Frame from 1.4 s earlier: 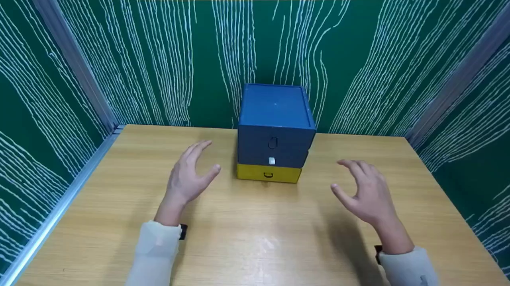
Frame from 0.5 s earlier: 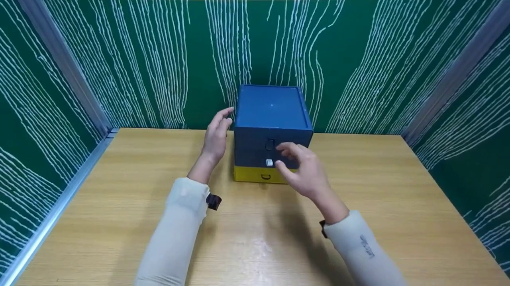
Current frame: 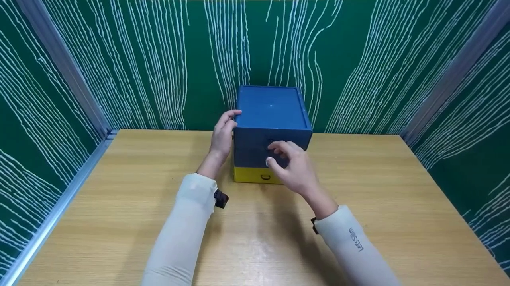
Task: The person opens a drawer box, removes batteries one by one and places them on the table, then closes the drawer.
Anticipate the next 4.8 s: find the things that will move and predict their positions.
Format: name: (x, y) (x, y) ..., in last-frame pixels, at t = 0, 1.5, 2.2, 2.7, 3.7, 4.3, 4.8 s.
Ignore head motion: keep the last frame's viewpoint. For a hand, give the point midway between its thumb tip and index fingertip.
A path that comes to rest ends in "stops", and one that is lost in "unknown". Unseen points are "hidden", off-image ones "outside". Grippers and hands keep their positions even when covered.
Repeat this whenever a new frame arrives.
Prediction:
blue drawer with loop handle: (273, 140) (272, 141) (272, 144) (273, 147) (275, 155) (275, 161) (275, 164)
right hand: (278, 152) (280, 150) (282, 156) (283, 160) (284, 172) (285, 180) (285, 186)

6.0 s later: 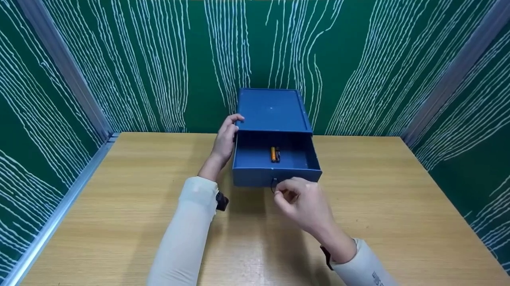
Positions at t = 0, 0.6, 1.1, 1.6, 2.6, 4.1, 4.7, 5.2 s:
right hand: (287, 191) (288, 194) (290, 186) (303, 172) (296, 149) (287, 153) stops

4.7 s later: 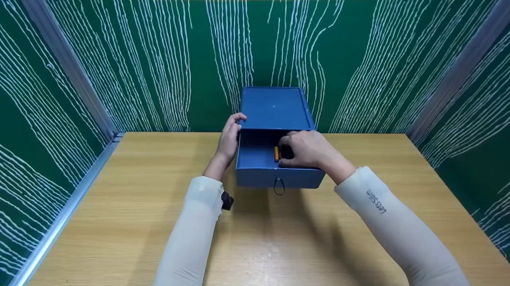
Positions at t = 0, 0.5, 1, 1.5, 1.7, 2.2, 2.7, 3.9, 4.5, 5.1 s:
black and copper battery: (280, 155) (281, 155) (281, 155) (281, 155) (281, 154) (281, 153) (280, 152) (286, 150) (289, 149) (293, 146)
right hand: (290, 153) (290, 153) (290, 153) (290, 154) (291, 153) (291, 152) (290, 150) (294, 148) (298, 147) (302, 145)

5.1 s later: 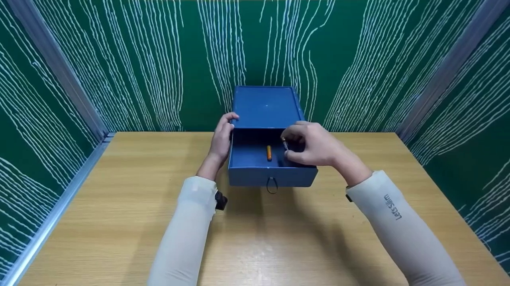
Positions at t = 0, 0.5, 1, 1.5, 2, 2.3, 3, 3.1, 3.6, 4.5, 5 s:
black and copper battery: (285, 145) (290, 141) (293, 140) (300, 140) (301, 138) (303, 138) (311, 138) (311, 138) (315, 140) (317, 145) (315, 147)
right hand: (294, 144) (298, 140) (302, 140) (308, 140) (310, 138) (311, 137) (319, 139) (320, 139) (324, 140) (325, 145) (323, 147)

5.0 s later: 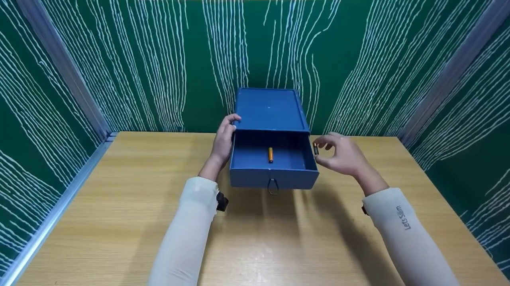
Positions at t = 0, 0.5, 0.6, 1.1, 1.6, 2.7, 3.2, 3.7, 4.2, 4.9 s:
black and copper battery: (316, 149) (316, 155) (316, 155) (316, 159) (318, 161) hidden hidden hidden hidden hidden
right hand: (325, 149) (324, 154) (323, 154) (323, 158) (322, 161) (323, 168) (323, 171) (325, 175) (324, 179) (325, 181)

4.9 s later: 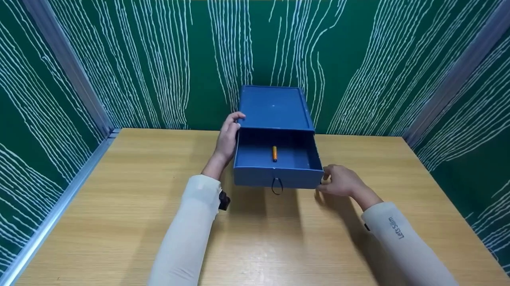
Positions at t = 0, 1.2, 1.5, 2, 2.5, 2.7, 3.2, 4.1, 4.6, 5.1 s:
right hand: (329, 181) (328, 188) (326, 187) (329, 183) (332, 177) (333, 176) (337, 172) (339, 169) (340, 164) (339, 159)

